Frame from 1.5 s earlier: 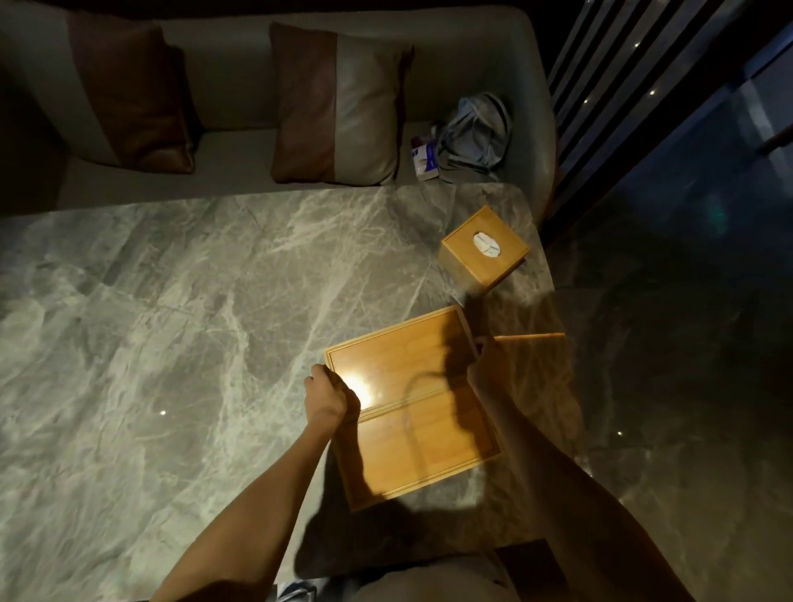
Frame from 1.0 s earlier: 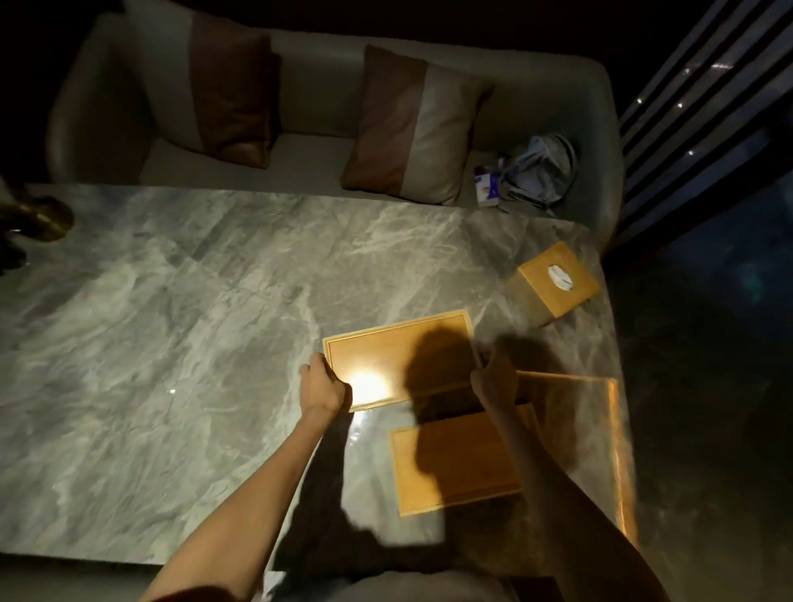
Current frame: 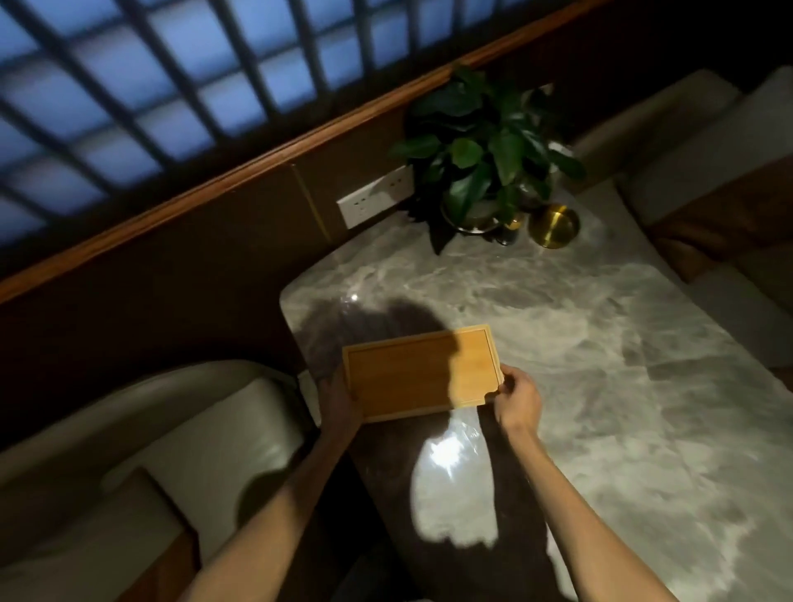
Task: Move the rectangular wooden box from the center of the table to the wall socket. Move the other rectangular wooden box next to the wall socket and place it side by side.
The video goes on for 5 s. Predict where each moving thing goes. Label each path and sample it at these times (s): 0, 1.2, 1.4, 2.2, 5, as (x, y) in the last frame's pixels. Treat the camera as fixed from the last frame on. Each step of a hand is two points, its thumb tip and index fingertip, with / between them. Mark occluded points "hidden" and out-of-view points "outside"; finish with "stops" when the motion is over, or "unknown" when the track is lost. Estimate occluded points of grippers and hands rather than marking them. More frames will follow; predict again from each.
rectangular wooden box: (423, 374) (388, 245) (387, 244) (386, 242) hidden
left hand: (349, 399)/(342, 366) (342, 275)/(333, 268) (341, 270)/(332, 267) (383, 300)/(368, 272) outside
right hand: (505, 395)/(498, 368) (444, 251)/(452, 231) (441, 250)/(457, 224) (406, 279)/(415, 252) outside

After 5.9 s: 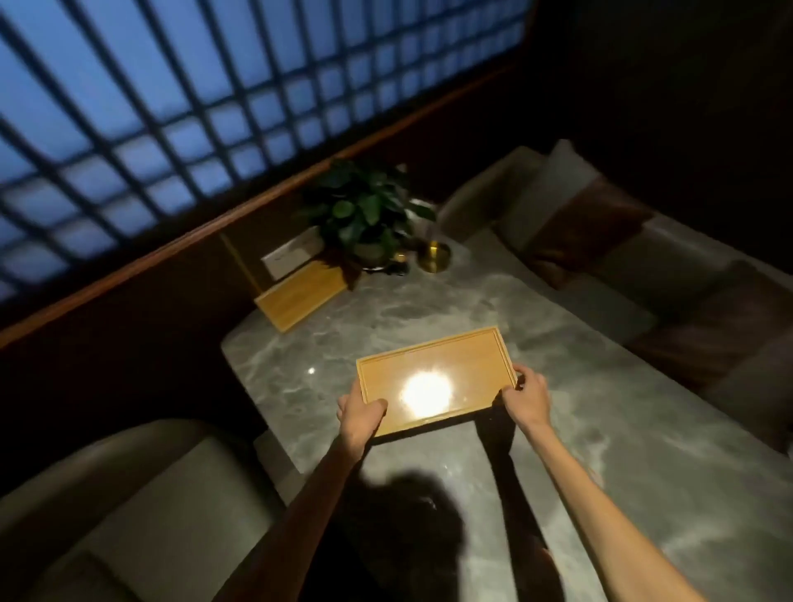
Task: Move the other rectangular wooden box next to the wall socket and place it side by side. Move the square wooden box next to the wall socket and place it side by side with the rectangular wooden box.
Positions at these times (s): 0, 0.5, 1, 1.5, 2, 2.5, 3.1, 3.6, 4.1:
rectangular wooden box: (436, 381) (343, 361) (340, 350) (342, 317) (340, 318) stops
left hand: (383, 407)/(375, 383) (299, 388)/(296, 378) (328, 409)/(327, 390) (329, 366)/(328, 341) (320, 379)/(321, 346) (318, 383)/(322, 346) (329, 351)/(324, 329) (537, 332)/(526, 332) outside
right hand: (507, 395)/(509, 374) (385, 349)/(394, 337) (348, 369)/(354, 351) (356, 330)/(357, 315) (352, 336)/(354, 316) (353, 336)/(351, 317) (346, 305)/(357, 313) (599, 346)/(591, 374) outside

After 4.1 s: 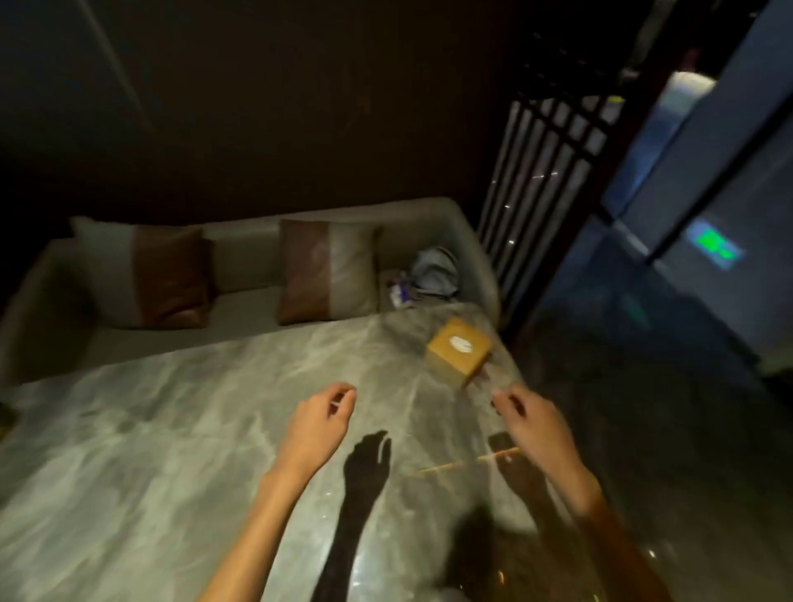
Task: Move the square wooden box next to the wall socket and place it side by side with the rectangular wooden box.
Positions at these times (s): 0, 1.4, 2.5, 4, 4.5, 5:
square wooden tissue box: (458, 350) (440, 355) outside outside outside outside
left hand: (354, 393)/(359, 395) (428, 341)/(424, 346) outside outside outside outside
right hand: (495, 393)/(492, 404) (456, 338)/(465, 339) outside outside outside outside

